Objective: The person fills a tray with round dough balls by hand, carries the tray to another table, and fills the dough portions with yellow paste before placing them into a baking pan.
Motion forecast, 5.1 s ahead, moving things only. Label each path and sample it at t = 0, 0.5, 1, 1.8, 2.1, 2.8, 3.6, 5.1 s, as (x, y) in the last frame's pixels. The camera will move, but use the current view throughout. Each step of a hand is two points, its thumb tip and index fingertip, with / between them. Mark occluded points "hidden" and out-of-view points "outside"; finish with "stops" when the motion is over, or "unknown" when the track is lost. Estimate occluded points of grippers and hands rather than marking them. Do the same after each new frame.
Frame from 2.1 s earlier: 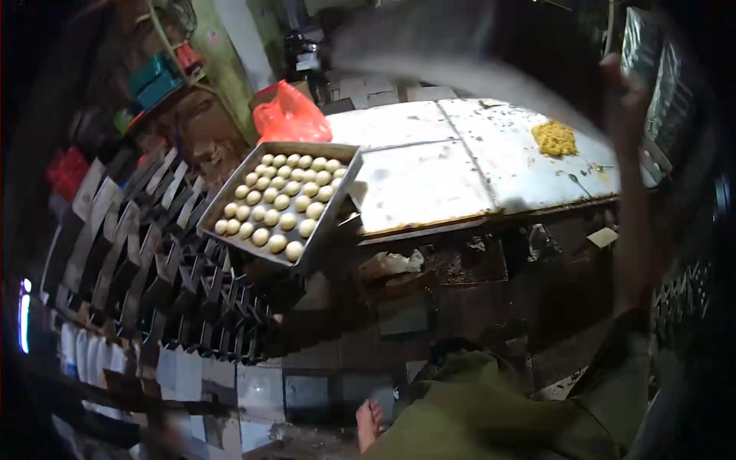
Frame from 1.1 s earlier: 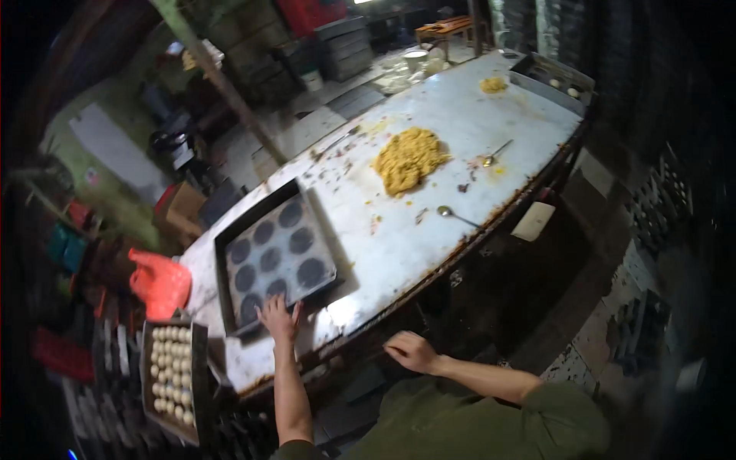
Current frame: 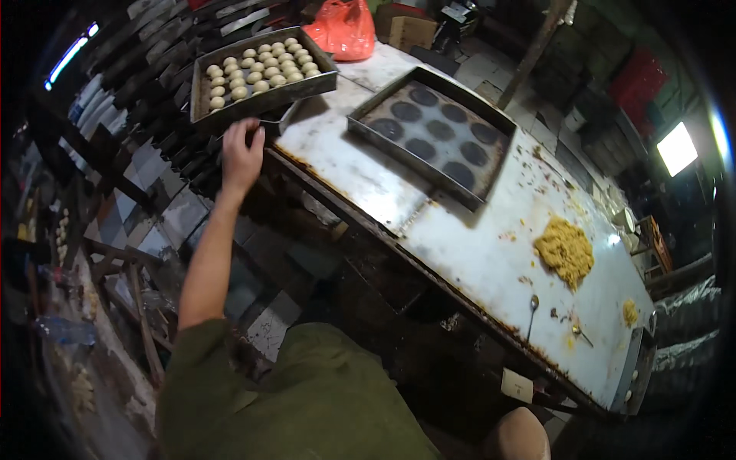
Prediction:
round dough ball: hidden hidden (422, 250) (455, 228) (375, 217) (441, 254) hidden (466, 175)
left hand: (263, 127)/(259, 121) (277, 90)/(280, 83) (414, 246)/(431, 241) (454, 225)/(461, 222) (377, 205)/(391, 194) (452, 248)/(457, 244) (302, 79)/(301, 77) (452, 250)/(460, 253)

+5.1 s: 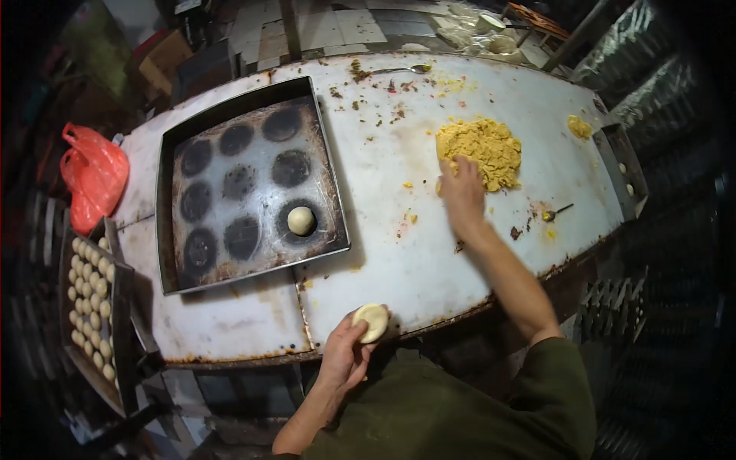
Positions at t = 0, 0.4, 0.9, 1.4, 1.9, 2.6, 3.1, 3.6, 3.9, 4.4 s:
round dough ball: (370, 322) (365, 301) (312, 382) (339, 364) hidden hidden (235, 236) stops
round dough ball: hidden hidden hidden hidden hidden hidden (137, 359) (362, 326) (365, 302) (333, 314)
left hand: (364, 326)/(373, 308) (366, 316)/(363, 285) (304, 379)/(307, 344) (336, 368)/(344, 347) (364, 308)/(365, 278) (112, 309)/(108, 292) (131, 367)/(133, 346) (350, 318)/(366, 308) (353, 311)/(360, 288) (328, 318)/(323, 292)
right hand: (444, 180)/(444, 169) (449, 233)/(446, 221) (312, 371)/(310, 362) (349, 375)/(347, 363) (398, 264)/(396, 260) (417, 312)/(414, 302) (233, 248)/(230, 231) (438, 208)/(440, 198) (443, 207)/(440, 197) (354, 344)/(353, 326)

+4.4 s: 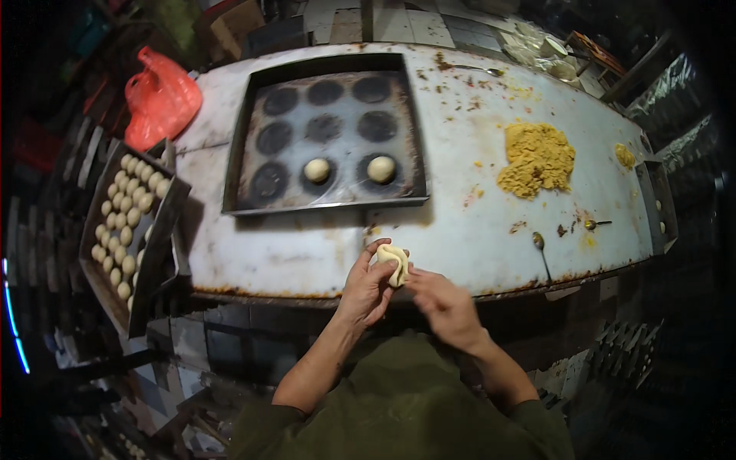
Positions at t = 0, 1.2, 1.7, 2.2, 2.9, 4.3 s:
round dough ball: (392, 263) hidden hidden hidden (265, 180) (265, 180)
round dough ball: hidden hidden (150, 204) (144, 256) (430, 271) (471, 256)
left hand: (393, 259)/(391, 236) (365, 237)/(365, 223) (146, 208)/(144, 198) (135, 261)/(145, 233) (426, 264)/(435, 262) (456, 260)/(466, 240)
right hand: (416, 286)/(419, 268) (435, 253)/(437, 252) (455, 274)/(457, 271) (268, 172)/(272, 160) (528, 184)/(534, 181) (485, 283)/(476, 284)

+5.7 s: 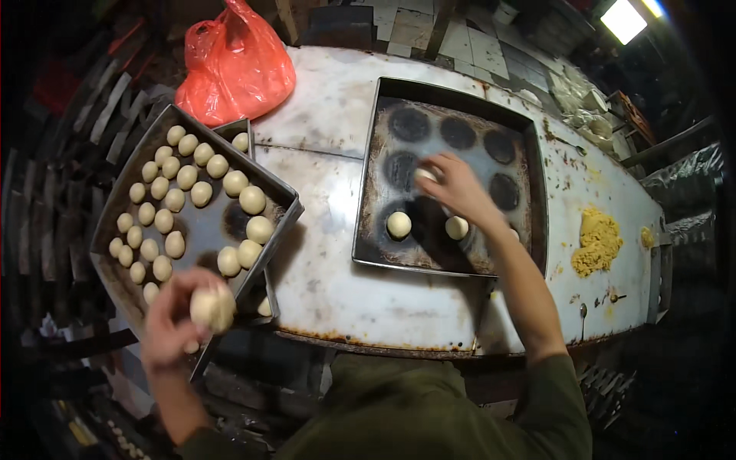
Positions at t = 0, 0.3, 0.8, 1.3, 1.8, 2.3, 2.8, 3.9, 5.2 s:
round dough ball: (427, 176) (398, 171) stops
round dough ball: (212, 307) (398, 309) (523, 333) (536, 308) (463, 345) (531, 322) hidden (440, 169) (459, 178)
round dough ball: hidden hidden hidden hidden hidden hidden hidden (406, 357) (469, 301)
left hand: (203, 323)/(207, 281) (404, 310)/(393, 284) (526, 340)/(525, 312) (538, 313)/(537, 291) (467, 357)/(479, 320) (540, 327)/(541, 311) (523, 308)/(530, 281) (400, 374)/(413, 345) (490, 307)/(492, 300)
right hand: (428, 187)/(428, 173) (425, 210)/(427, 186) (569, 258)/(576, 251) (553, 309)/(552, 299) (473, 347)/(475, 334) (538, 334)/(539, 327) (511, 316)/(513, 311) (438, 170)/(445, 162) (502, 342)/(508, 329)

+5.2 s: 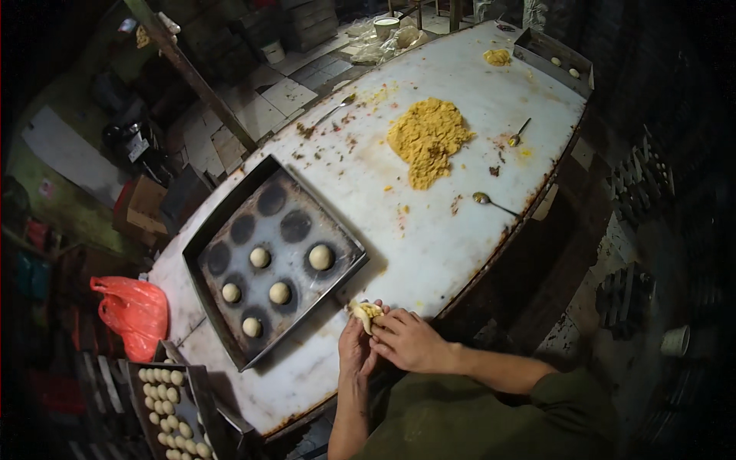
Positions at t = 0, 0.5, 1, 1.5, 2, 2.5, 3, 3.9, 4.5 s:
round dough ball: (366, 314) (380, 323) (408, 269) hidden hidden hidden (293, 223) stops
round dough ball: hidden hidden hidden hidden (167, 373) (200, 426) (398, 321) (382, 322) hidden
left hand: (358, 314)/(367, 302) (366, 310)/(370, 296) (410, 257)/(398, 248) (310, 337)/(305, 320) (165, 373)/(163, 363) (193, 438)/(181, 413) (389, 337)/(393, 301) (378, 345)/(369, 321) (367, 406)/(357, 392)
right hand: (379, 337)/(378, 321) (380, 314)/(380, 306) (440, 265)/(433, 262) (461, 281)/(461, 275) (462, 301)/(456, 290) (298, 212)/(297, 196) (366, 250)/(363, 249) (398, 292)/(393, 292) (352, 427)/(349, 416)

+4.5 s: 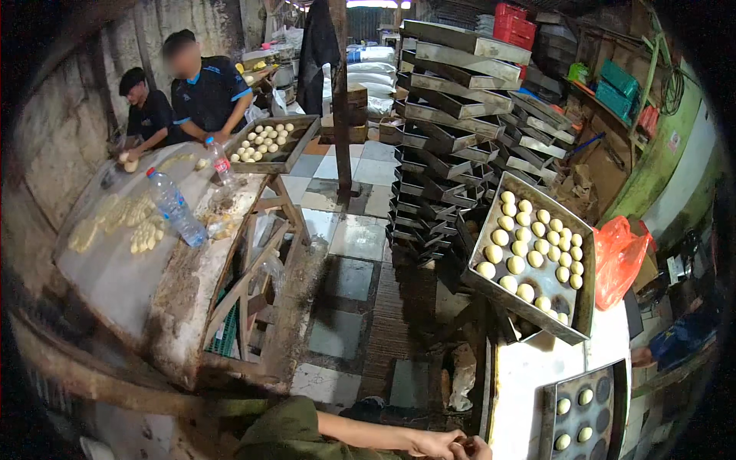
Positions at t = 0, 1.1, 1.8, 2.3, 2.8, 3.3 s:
round dough ball: hidden hidden outside (592, 454) (604, 453) (604, 453)
round dough ball: hidden hidden hidden (534, 313) (554, 312) outside
left hand: (453, 455)/(464, 451) outside (559, 276)/(575, 263) (531, 311)/(539, 299) (552, 311)/(560, 301) outside
right hand: (457, 444)/(463, 444) outside outside (593, 449)/(598, 453) outside outside

